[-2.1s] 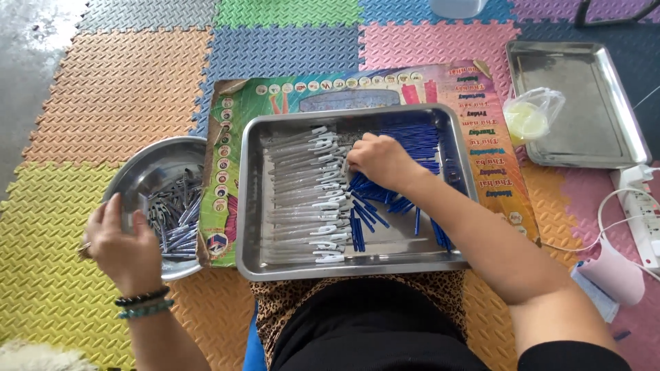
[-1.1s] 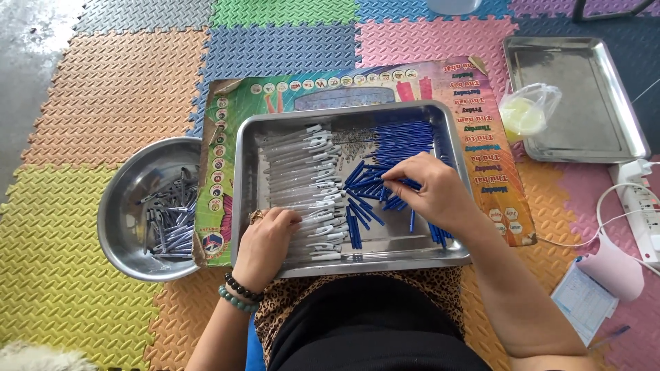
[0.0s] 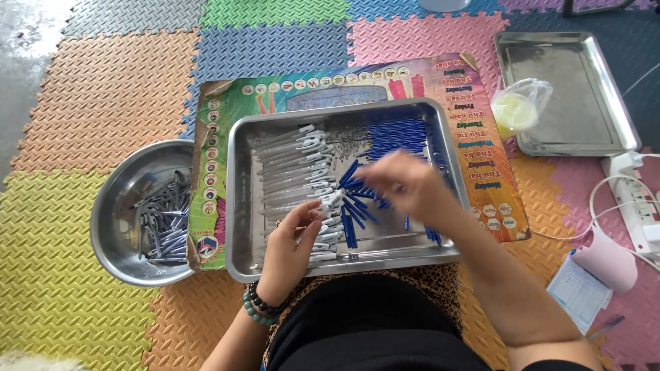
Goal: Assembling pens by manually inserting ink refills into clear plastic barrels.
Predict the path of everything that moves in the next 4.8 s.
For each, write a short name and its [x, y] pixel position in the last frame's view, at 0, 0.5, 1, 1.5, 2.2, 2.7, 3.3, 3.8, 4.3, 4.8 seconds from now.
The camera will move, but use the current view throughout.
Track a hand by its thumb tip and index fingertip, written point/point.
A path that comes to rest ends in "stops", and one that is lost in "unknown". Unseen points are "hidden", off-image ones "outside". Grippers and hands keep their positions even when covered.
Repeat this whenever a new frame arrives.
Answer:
clear pen barrel with white clip: [319, 209] [318, 205] [321, 206] [325, 209] [321, 207] [324, 209] [328, 215] stops
thin blue ink refill: hidden [409, 163] [384, 165] [357, 186] hidden hidden hidden hidden hidden hidden
blue pen plunger: hidden hidden hidden hidden [377, 183] [350, 184] [350, 188] [347, 194] [348, 194] [353, 187]
left hand: [319, 222]/[321, 203] [321, 223]/[318, 204] [318, 219]/[320, 204] [320, 221]/[324, 206] [317, 220]/[321, 202] [319, 222]/[325, 205] [322, 224]/[329, 209] stops
right hand: [369, 182]/[364, 180] [404, 161]/[410, 160] [394, 164]/[398, 162] [381, 179]/[376, 176] [380, 177]/[377, 181] [364, 181]/[358, 176] [361, 184]/[352, 185] [361, 191]/[349, 192] [363, 191]/[348, 187] [358, 187]/[355, 180]

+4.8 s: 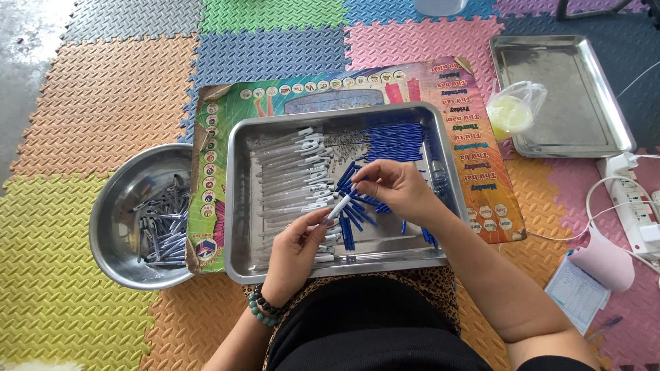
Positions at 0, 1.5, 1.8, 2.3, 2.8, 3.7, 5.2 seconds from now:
clear pen barrel with white clip: [332, 213] [333, 210] [332, 210] [335, 211] [337, 214] [341, 216] [165, 221]
left hand: [325, 226]/[330, 208] [321, 223]/[328, 209] [322, 222]/[327, 208] [322, 224]/[330, 210] [323, 226]/[331, 214] [328, 230]/[335, 218] [172, 226]/[162, 207]
right hand: [358, 188]/[354, 181] [366, 172]/[361, 178] [368, 173]/[365, 184] [364, 181]/[358, 186] [360, 194]/[356, 195] [361, 192]/[371, 211] [336, 175]/[338, 173]

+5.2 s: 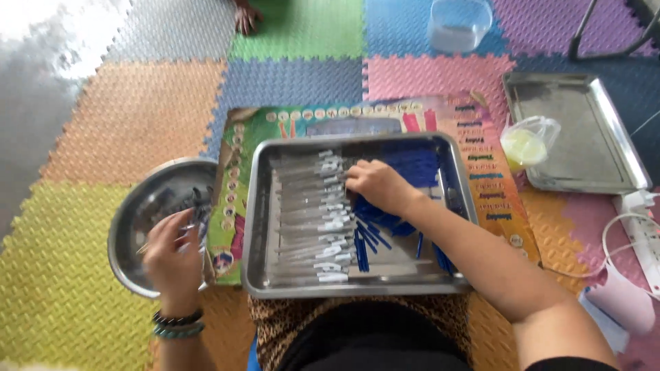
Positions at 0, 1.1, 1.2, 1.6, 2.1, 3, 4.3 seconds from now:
clear pen barrel with white clip: hidden [337, 229] [354, 232] [359, 233] [340, 219] [345, 225] [345, 225]
thin blue ink refill: hidden hidden hidden hidden [416, 185] [380, 200] hidden
left hand: [195, 230]/[188, 211] [335, 239]/[337, 228] [353, 243]/[353, 230] [357, 243]/[358, 231] [336, 231]/[339, 214] [340, 231]/[346, 220] [338, 235]/[344, 220]
right hand: [353, 190]/[354, 187] [396, 212]/[396, 199] [385, 213]/[388, 200] [377, 223]/[377, 215] [425, 177]/[427, 180] [407, 179]/[399, 178] [376, 197]/[376, 173]

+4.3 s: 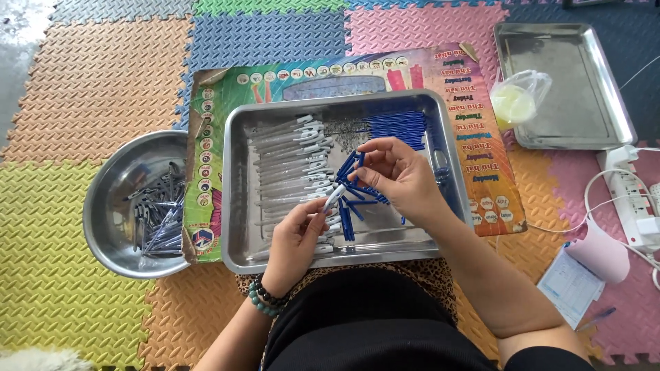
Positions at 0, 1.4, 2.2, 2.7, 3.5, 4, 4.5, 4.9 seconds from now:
clear pen barrel with white clip: [328, 204] [333, 207] [261, 208] hidden hidden hidden hidden hidden
clear pen barrel with white clip: hidden hidden hidden hidden [306, 214] [328, 210] [326, 211] [318, 207]
blue pen plunger: [357, 165] [352, 190] hidden hidden hidden hidden hidden hidden
left hand: [321, 214]/[327, 199] [323, 219]/[330, 205] [259, 210]/[264, 196] [229, 212]/[235, 201] [307, 216]/[307, 208] [326, 212]/[328, 205] [323, 213]/[327, 204] [313, 209]/[319, 198]
right hand: [360, 173]/[359, 148] [357, 191]/[353, 189] [383, 159]/[382, 156] [372, 145]/[378, 143] [402, 167]/[408, 164] [357, 193]/[355, 189] [380, 166]/[374, 161] [407, 162]/[412, 158]

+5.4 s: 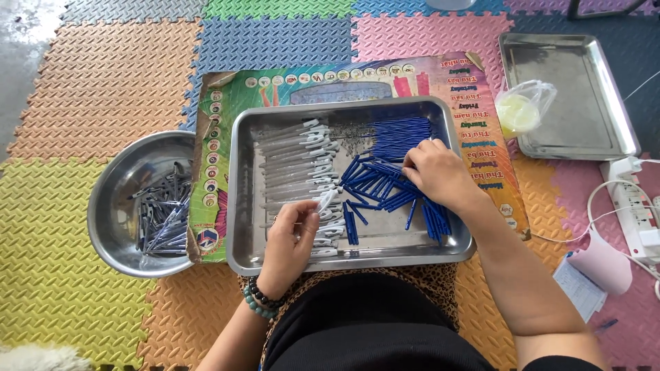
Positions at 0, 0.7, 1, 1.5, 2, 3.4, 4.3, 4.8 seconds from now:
clear pen barrel with white clip: [320, 206] [317, 207] [319, 210] [317, 208] [318, 207] [328, 217] [322, 214] [130, 220]
thin blue ink refill: [397, 167] [358, 185] [353, 192] hidden hidden hidden hidden hidden
left hand: [315, 215]/[317, 204] [310, 214]/[317, 201] [312, 216]/[320, 203] [310, 216]/[316, 203] [310, 216]/[316, 202] [320, 221]/[327, 214] [315, 220]/[322, 212] [140, 217]/[127, 204]
right hand: [405, 172]/[412, 168] [377, 182]/[372, 177] [372, 186]/[368, 183] [345, 187]/[325, 170] [357, 202]/[351, 186] [362, 201]/[354, 198] [363, 202]/[357, 196] [381, 147]/[380, 143]

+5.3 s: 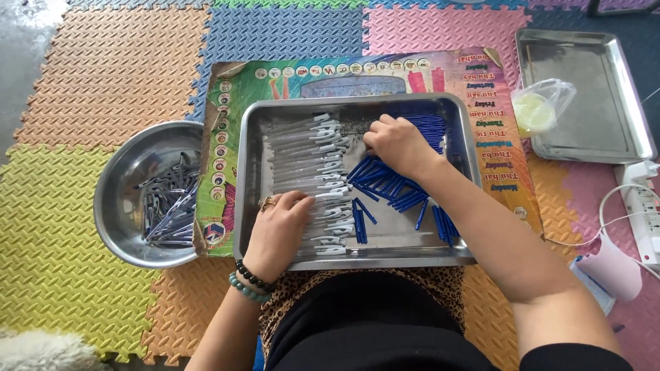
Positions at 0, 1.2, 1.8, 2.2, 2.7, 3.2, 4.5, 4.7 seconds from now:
clear pen barrel with white clip: hidden [346, 213] [336, 207] [326, 203] stops
thin blue ink refill: hidden hidden hidden [409, 154] [407, 152] [376, 178] hidden hidden
left hand: [306, 213]/[317, 198] [341, 217]/[344, 212] [330, 214]/[335, 207] [320, 211]/[324, 201] stops
right hand: [371, 150]/[373, 144] [373, 200]/[376, 189] [425, 160]/[426, 155] [420, 160]/[425, 155] [425, 150]/[427, 147] [405, 167]/[401, 165] [368, 203]/[364, 194] [366, 193]/[354, 185]

